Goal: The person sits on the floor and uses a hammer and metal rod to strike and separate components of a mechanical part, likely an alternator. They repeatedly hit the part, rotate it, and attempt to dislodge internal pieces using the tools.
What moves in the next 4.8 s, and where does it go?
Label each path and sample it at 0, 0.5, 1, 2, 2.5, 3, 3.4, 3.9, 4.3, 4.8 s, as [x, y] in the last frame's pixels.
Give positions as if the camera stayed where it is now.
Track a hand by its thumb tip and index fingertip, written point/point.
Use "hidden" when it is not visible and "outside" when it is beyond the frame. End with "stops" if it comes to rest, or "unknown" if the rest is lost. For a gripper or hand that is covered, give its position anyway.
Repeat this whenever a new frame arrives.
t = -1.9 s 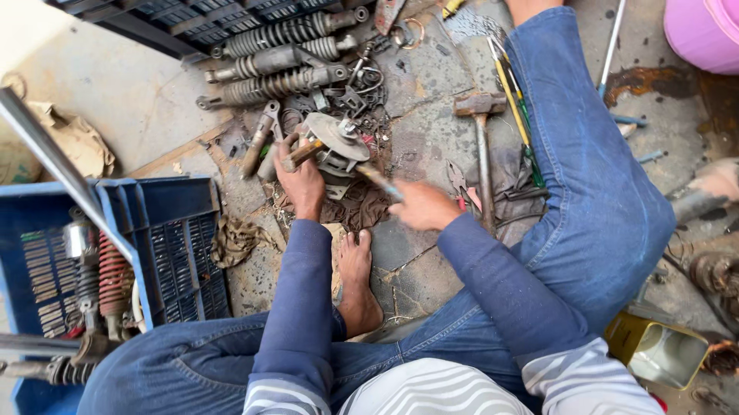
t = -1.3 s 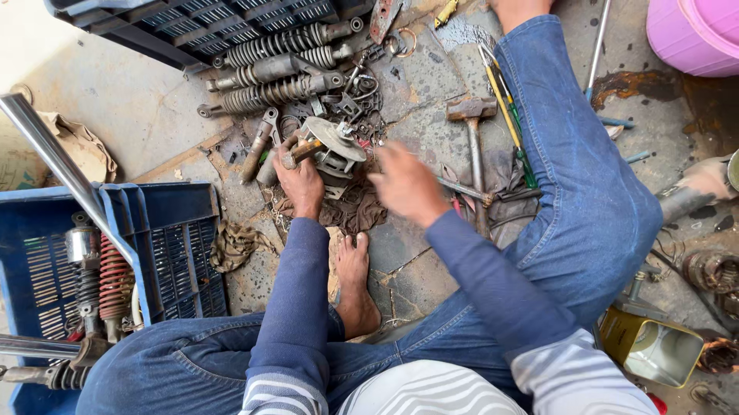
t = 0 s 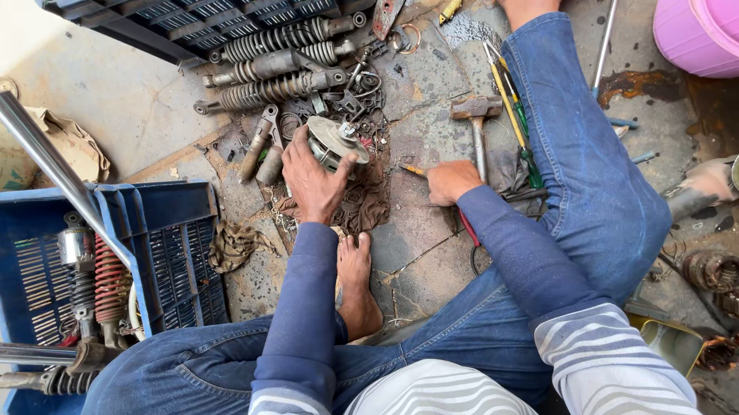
round grey metal motor: [335, 148] [335, 148] [328, 147] [321, 150] [310, 147] [311, 151] [316, 163] stops
long metal chisel rod with mushroomed head: [423, 173] [423, 173] [423, 173] [423, 173] [423, 173] [423, 173] [423, 173] [423, 173] [437, 190] [134, 294]
left hand: [357, 154]/[303, 128] [356, 172]/[306, 132] [352, 177]/[295, 138] [356, 193]/[287, 145] [339, 179]/[276, 139] [326, 191]/[264, 126] [130, 61]/[95, 37] [216, 216]/[191, 156] [232, 236]/[224, 198] [329, 181]/[328, 139]
right hand: [439, 194]/[441, 186] [347, 147]/[344, 121] [331, 162]/[333, 127] [326, 168]/[323, 133] [330, 164]/[315, 133] [347, 153]/[336, 131] [373, 209]/[365, 196] [465, 151]/[459, 140] [480, 177]/[481, 166] [373, 165]/[377, 144]

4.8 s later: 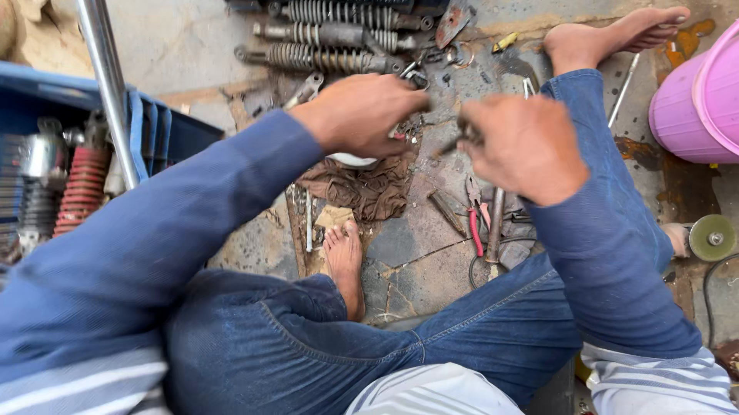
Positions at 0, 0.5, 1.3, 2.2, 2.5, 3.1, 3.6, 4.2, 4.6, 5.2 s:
long metal chisel rod with mushroomed head: [464, 135] [391, 69] [396, 68] [389, 59] [376, 62] [357, 103] [348, 105] [342, 107] [299, 74] [276, 85]
rusty hammer with metal handle: [497, 207] [497, 207] [497, 207] [505, 164] [506, 124] hidden [220, 208] [115, 299] [614, 192] [421, 257]
left hand: [407, 148]/[419, 108] [393, 93]/[393, 72] [398, 85]/[387, 73] [423, 59]/[397, 86] [411, 56]/[391, 82] [406, 73]/[406, 65] [414, 70]/[409, 71] [402, 73]/[400, 67] [363, 43]/[362, 46] [345, 44]/[343, 68]
right hand: [459, 145]/[472, 126] [454, 134]/[485, 81] [490, 172]/[511, 154] [494, 175]/[495, 174] [495, 164]/[502, 128] [483, 156]/[491, 74] [486, 142]/[488, 58] [509, 129]/[493, 40] [730, 109]/outside [592, 154]/[612, 76]

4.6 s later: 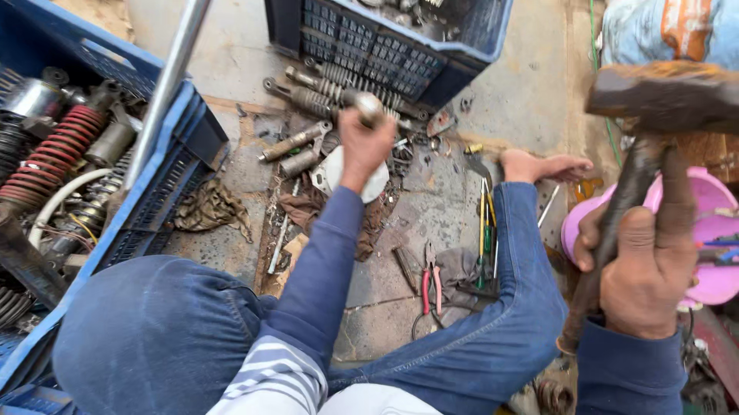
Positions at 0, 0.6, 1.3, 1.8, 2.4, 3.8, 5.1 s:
long metal chisel rod with mushroomed head: [368, 113] [356, 113] [357, 113] [384, 132] [387, 127] [398, 154] [307, 101]
rusty hammer with metal handle: [635, 173] [543, 202] [510, 186] [470, 133] [445, 146] [483, 172] [451, 233]
left hand: [391, 116]/[391, 118] [382, 111]/[374, 126] [378, 106]/[380, 122] [397, 133]/[393, 142] [413, 139]/[402, 143] [429, 146]/[426, 135] [337, 93]/[329, 96]
right hand: [630, 205]/[661, 156] [550, 224]/[563, 182] [516, 210]/[523, 168] [480, 174]/[477, 118] [458, 178]/[453, 133] [491, 201]/[502, 157] [459, 233]/[458, 213]

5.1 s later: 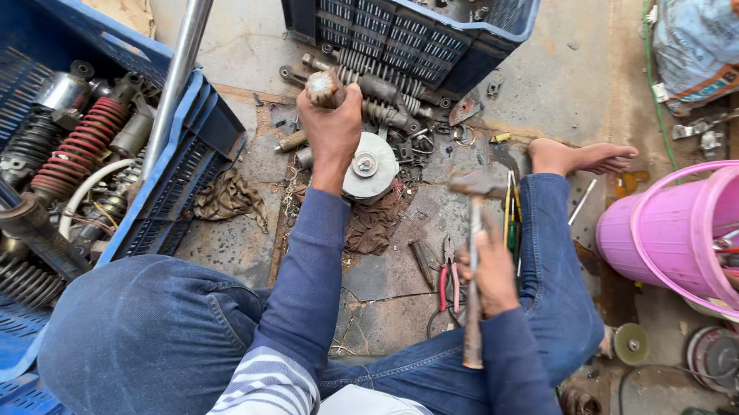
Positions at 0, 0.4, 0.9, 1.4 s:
long metal chisel rod with mushroomed head: [326, 95] [372, 128] [388, 145] [409, 164]
rusty hammer with metal handle: [475, 233] [451, 251] [453, 255] [459, 255]
left hand: [356, 86]/[348, 89] [405, 137]/[388, 135] [421, 157]/[404, 152] [434, 174]/[422, 154]
right hand: [483, 233]/[484, 212] [452, 249]/[453, 232] [455, 253]/[456, 234] [460, 255]/[462, 235]

